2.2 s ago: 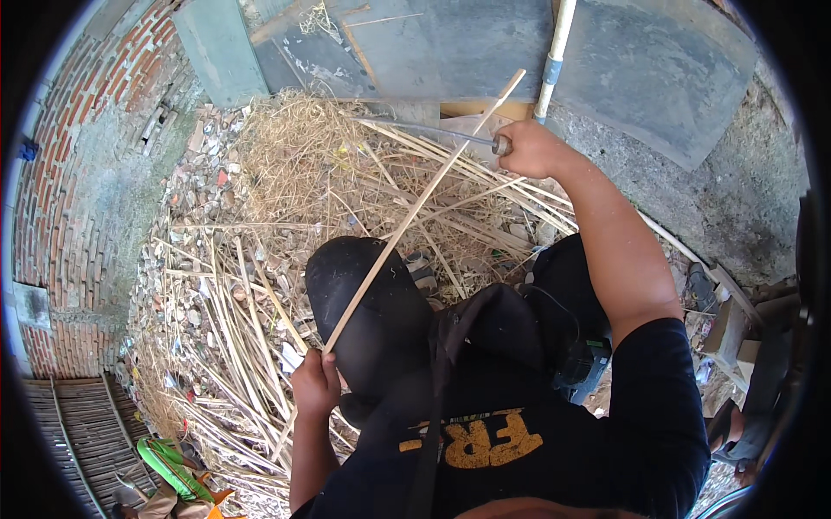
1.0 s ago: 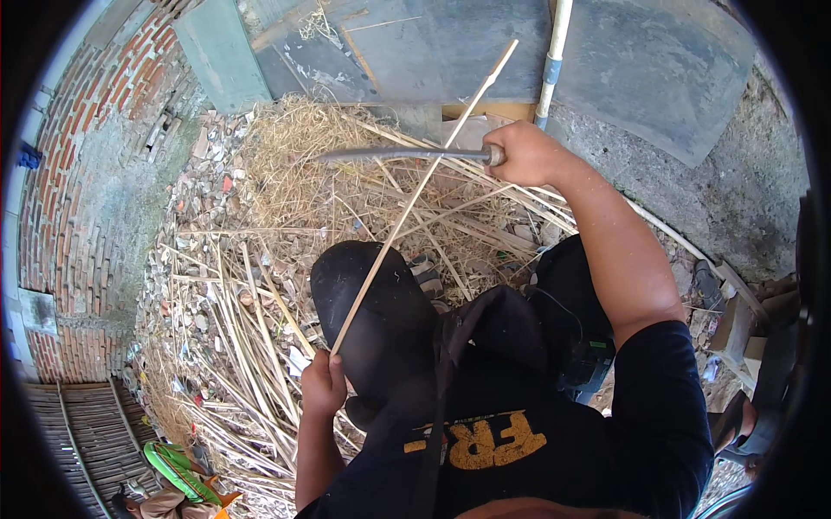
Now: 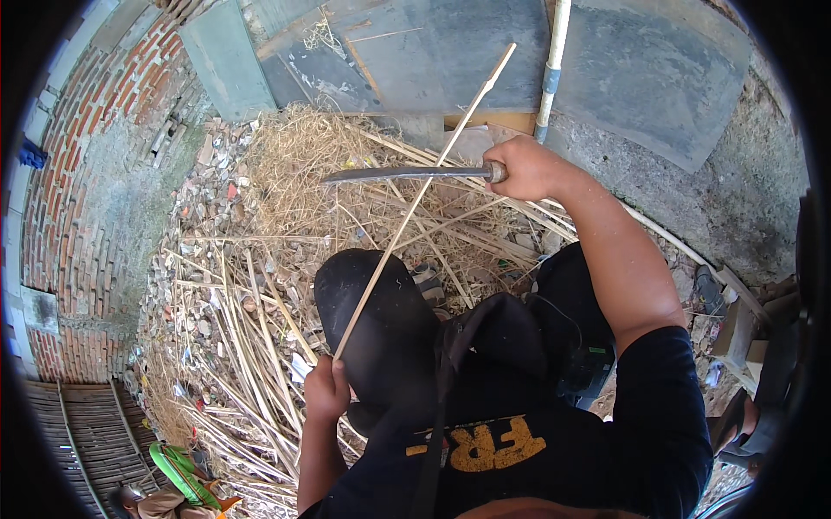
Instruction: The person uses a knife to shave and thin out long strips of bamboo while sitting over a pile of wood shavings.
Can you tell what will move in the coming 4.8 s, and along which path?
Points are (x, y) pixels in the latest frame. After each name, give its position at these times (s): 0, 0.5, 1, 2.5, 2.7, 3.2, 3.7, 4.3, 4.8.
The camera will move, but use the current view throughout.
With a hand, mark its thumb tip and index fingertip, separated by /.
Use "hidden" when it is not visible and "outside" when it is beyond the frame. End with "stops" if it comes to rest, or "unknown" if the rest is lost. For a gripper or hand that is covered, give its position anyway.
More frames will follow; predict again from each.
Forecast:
long thin bamboo strip: (417, 200) (417, 197) (416, 195) (411, 193) (410, 194) (412, 199) (412, 204) (418, 218) (422, 211)
long knife with wooden handle: (417, 171) (414, 171) (411, 170) (406, 167) (405, 166) (414, 185) (408, 192) (446, 126) (450, 118)
right hand: (493, 186)/(497, 175) (490, 188)/(497, 179) (488, 189)/(494, 177) (486, 187)/(491, 175) (486, 188)/(490, 175) (499, 193)/(500, 182) (494, 192)/(495, 178) (506, 166)/(508, 156) (507, 161)/(509, 150)

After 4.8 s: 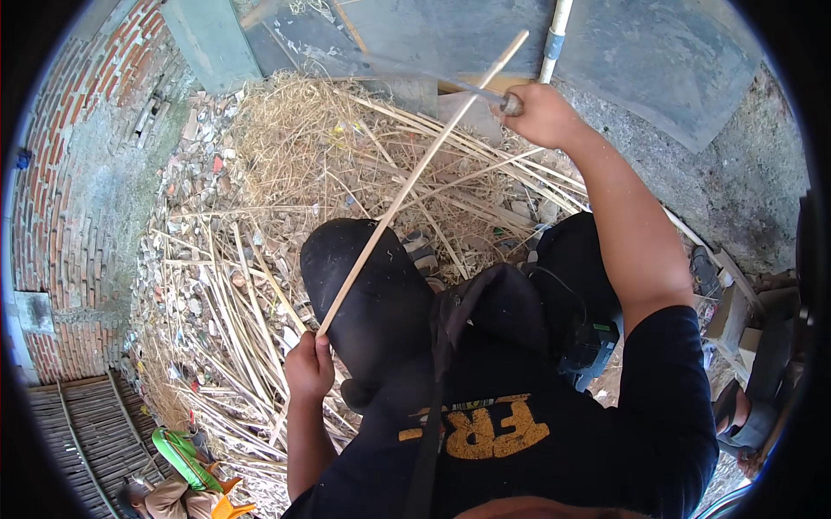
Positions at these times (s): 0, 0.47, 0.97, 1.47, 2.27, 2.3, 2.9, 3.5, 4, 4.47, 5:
long thin bamboo strip: (414, 176) (399, 165) (353, 154) (366, 163) (416, 189) (418, 184) (401, 193) (418, 187) (409, 170) (415, 182) (414, 179)
long knife with wooden handle: (444, 79) (474, 43) (402, 109) (384, 166) (412, 122) (404, 116) (379, 194) (464, 83) (428, 116) (467, 81) (459, 89)
right hand: (505, 124)/(507, 114) (510, 102)/(515, 95) (482, 135)/(486, 115) (470, 171)/(465, 148) (487, 146)/(483, 134) (483, 147)/(477, 135) (471, 178)/(465, 165) (502, 131)/(500, 120) (498, 145)/(493, 134) (504, 124)/(504, 112) (502, 131)/(500, 121)

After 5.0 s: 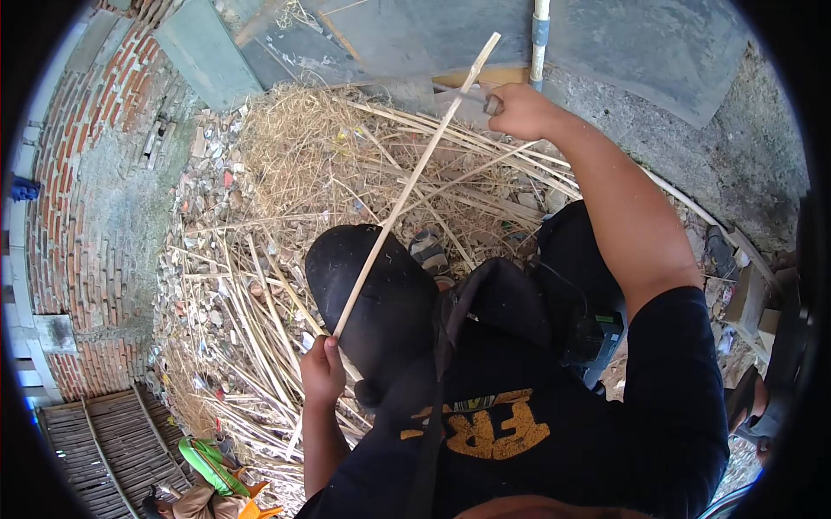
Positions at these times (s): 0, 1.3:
long thin bamboo strip: (412, 182) (398, 160)
long knife with wooden handle: (445, 88) (410, 98)
right hand: (493, 126)/(491, 115) (489, 124)/(481, 99)

